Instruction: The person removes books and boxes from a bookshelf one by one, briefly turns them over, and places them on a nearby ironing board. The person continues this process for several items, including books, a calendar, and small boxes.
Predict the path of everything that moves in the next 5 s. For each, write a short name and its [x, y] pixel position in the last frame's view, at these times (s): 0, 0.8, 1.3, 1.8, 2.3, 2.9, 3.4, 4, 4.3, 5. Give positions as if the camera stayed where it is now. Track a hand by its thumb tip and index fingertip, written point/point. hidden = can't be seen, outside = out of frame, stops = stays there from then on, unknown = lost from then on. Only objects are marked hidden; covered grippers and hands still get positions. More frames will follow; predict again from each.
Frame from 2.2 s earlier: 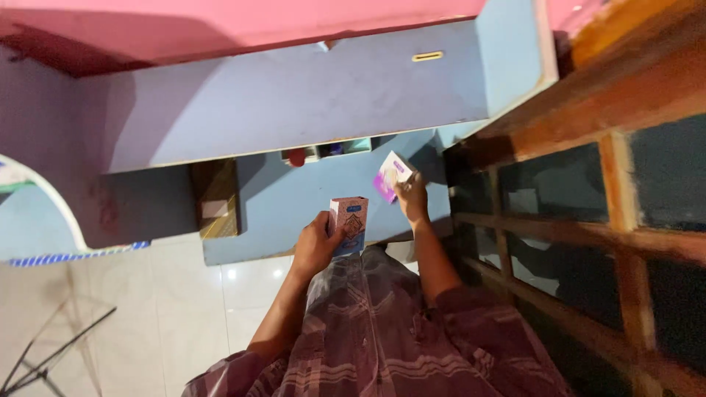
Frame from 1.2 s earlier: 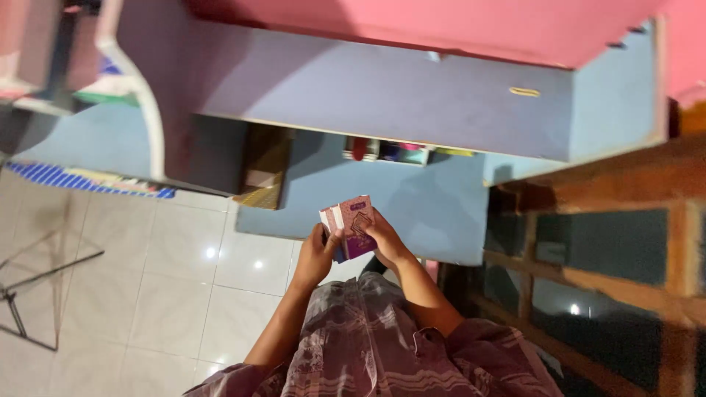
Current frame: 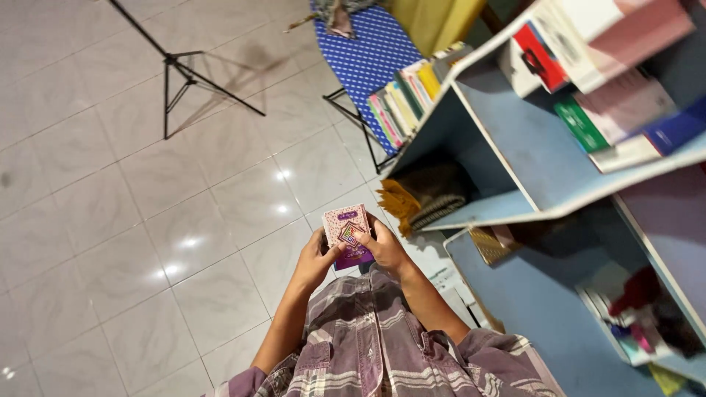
small pink and purple book: [350, 237] [326, 120] [392, 62] [437, 79] [451, 71] [451, 71] [451, 71] [451, 71] hidden hidden
left hand: [343, 242]/[336, 225] [319, 126]/[315, 116] [386, 60]/[391, 56] [431, 77]/[427, 68] [409, 68]/[412, 67] [394, 95]/[394, 99] [409, 203]/[405, 204] [429, 360]/[423, 354] [447, 386]/[442, 378] outside
right hand: [356, 232]/[352, 215] [360, 77]/[371, 54] [420, 73]/[438, 62] [428, 98]/[449, 103] [424, 76]/[444, 70] [412, 110]/[430, 108] [431, 243]/[449, 247] outside outside outside

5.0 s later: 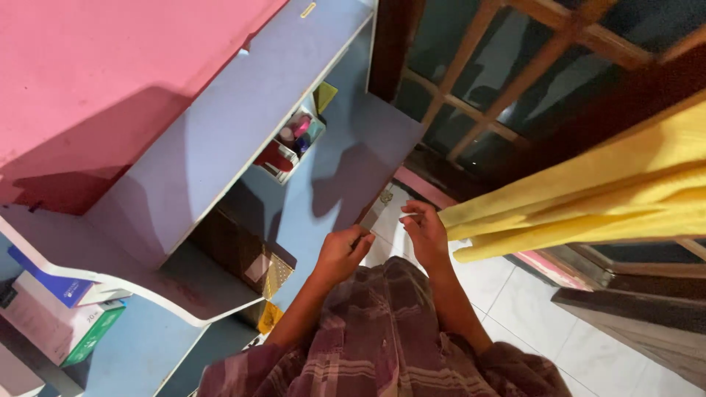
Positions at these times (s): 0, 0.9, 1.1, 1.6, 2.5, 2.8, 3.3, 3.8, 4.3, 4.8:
small yellow booklet: [324, 96] hidden hidden hidden [374, 134] [346, 239] [323, 333] [342, 361] [343, 289] [349, 271]
long brown patterned calendar: [245, 251] [245, 251] [245, 251] [245, 251] [245, 251] [245, 251] [245, 251] [240, 224] [307, 234] [350, 271]
left hand: [370, 236]/[366, 237] [383, 152]/[378, 158] [391, 145]/[387, 152] [406, 140]/[401, 148] [408, 145]/[397, 150] [339, 248]/[351, 249] [324, 351]/[329, 342] [348, 378]/[348, 366] [343, 302]/[346, 300] [347, 288]/[346, 287]
right hand: [405, 219]/[408, 203] [372, 105]/[382, 91] [370, 75]/[371, 64] [373, 69]/[373, 64] [385, 140]/[380, 138] [358, 221]/[339, 227] [294, 250]/[289, 237] [262, 242]/[262, 238] [331, 214]/[327, 217] [360, 215]/[350, 230]

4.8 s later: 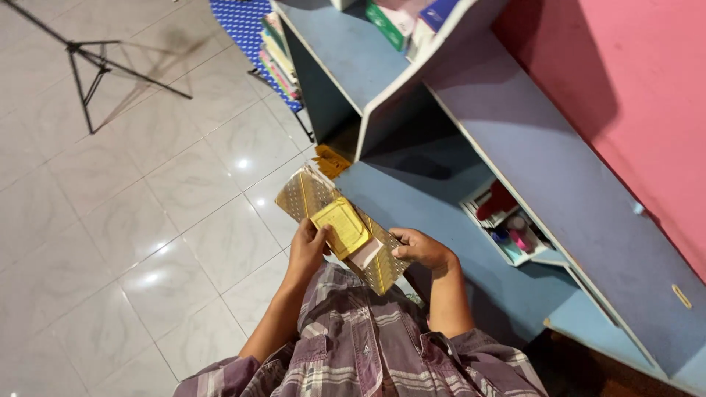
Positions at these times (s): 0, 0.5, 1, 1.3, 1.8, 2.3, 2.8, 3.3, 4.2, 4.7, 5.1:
small yellow booklet: [341, 228] [249, 212] [181, 166] [136, 119] [117, 30] outside outside outside outside stops
long brown patterned calendar: [342, 229] [247, 206] [211, 171] [180, 140] [170, 77] [177, 15] outside [305, 3] [278, 43] stops
left hand: [326, 223]/[326, 223] [235, 215]/[217, 211] [174, 172]/[159, 162] [131, 141]/[122, 128] [127, 62]/[126, 55] outside outside outside outside [257, 57]/[258, 67] [274, 156]/[275, 162]
right hand: [395, 251]/[381, 238] [305, 233]/[292, 220] [209, 172]/[209, 164] [169, 125]/[167, 122] [150, 40]/[150, 43] outside outside outside outside [265, 96]/[269, 95] [275, 206]/[279, 201]

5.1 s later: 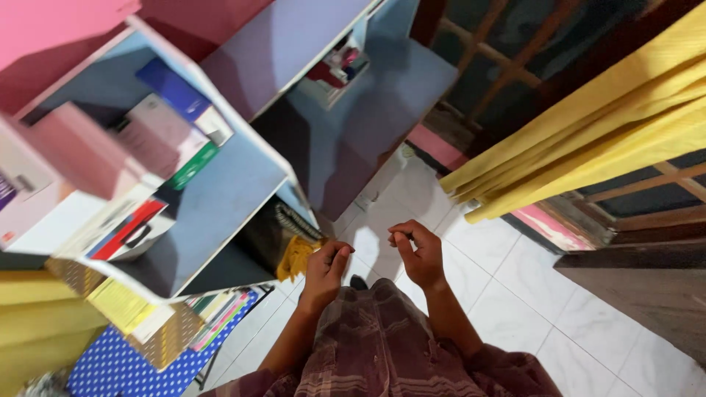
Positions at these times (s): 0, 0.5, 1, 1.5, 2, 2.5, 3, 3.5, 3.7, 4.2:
cosmetics organizer box with red mirror: [336, 68] [336, 68] [336, 68] [370, 62] [381, 74] [402, 98] [405, 97] [399, 131] [387, 161] [373, 274]
left hand: [346, 249]/[350, 251] [376, 182]/[380, 187] [354, 125]/[350, 125] [350, 81]/[346, 81] [373, 103]/[357, 83] [402, 133]/[391, 130] [396, 129]/[392, 132] [394, 167]/[389, 171] [388, 199]/[386, 201] [399, 312]/[395, 309]
right hand: [398, 234]/[392, 232] [448, 196]/[442, 193] [458, 130]/[453, 128] [478, 75]/[473, 75] [482, 51]/[475, 53] [439, 68]/[435, 61] [426, 76]/[426, 77] [417, 112]/[414, 108] [401, 135]/[399, 132] [372, 228]/[365, 229]

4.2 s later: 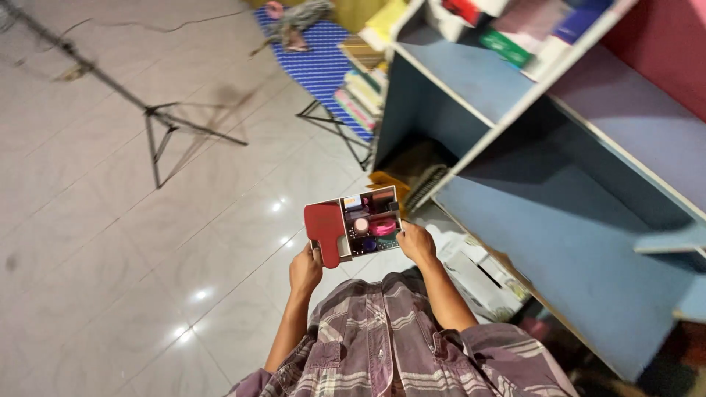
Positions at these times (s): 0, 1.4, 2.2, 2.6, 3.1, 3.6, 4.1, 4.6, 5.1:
cosmetics organizer box with red mirror: [354, 225] [238, 97] [255, 35] [260, 32] [269, 27] [276, 26] [291, 28] stops
left hand: [315, 245]/[318, 244] [202, 113]/[209, 121] [228, 35]/[227, 39] [234, 31]/[230, 27] [241, 25]/[238, 24] [250, 20]/[254, 27] [244, 38]/[250, 43] [255, 15]/[265, 19] [307, 35]/[319, 36]
right hand: [399, 232]/[399, 226] [266, 78]/[269, 65] outside outside [250, 13]/[254, 5] [248, 8]/[253, 2] [250, 3]/outside outside outside

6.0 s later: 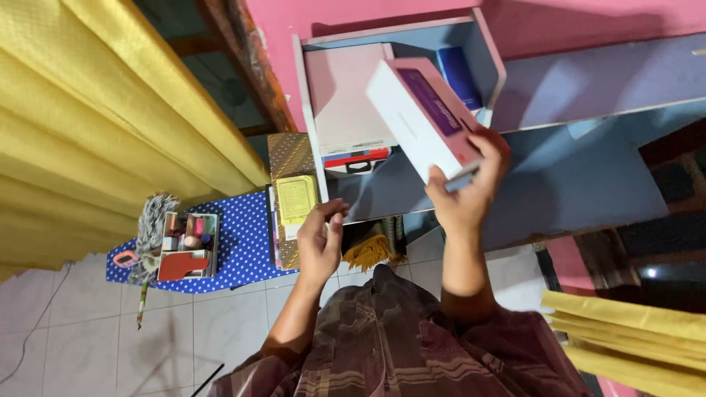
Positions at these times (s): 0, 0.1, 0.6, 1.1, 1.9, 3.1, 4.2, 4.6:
white Redmi Note 8 box: [428, 119] [454, 133] [420, 199] [423, 175] [455, 163] stops
plain pale flat box: [347, 97] [347, 97] [347, 97] [347, 97] [363, 101] [222, 254] [232, 242] [232, 242]
left hand: [339, 214]/[342, 203] [368, 216]/[371, 205] [396, 219]/[377, 188] [370, 222]/[356, 194] [295, 251]/[285, 226] [214, 262]/[214, 262] [260, 238]/[267, 228] [292, 247]/[297, 233]
right hand: [433, 167]/[472, 135] [451, 182]/[494, 155] [447, 233]/[459, 200] [450, 180]/[449, 159] [413, 155]/[416, 120] [220, 253]/[233, 223] [318, 181]/[349, 153] [330, 159]/[386, 126]

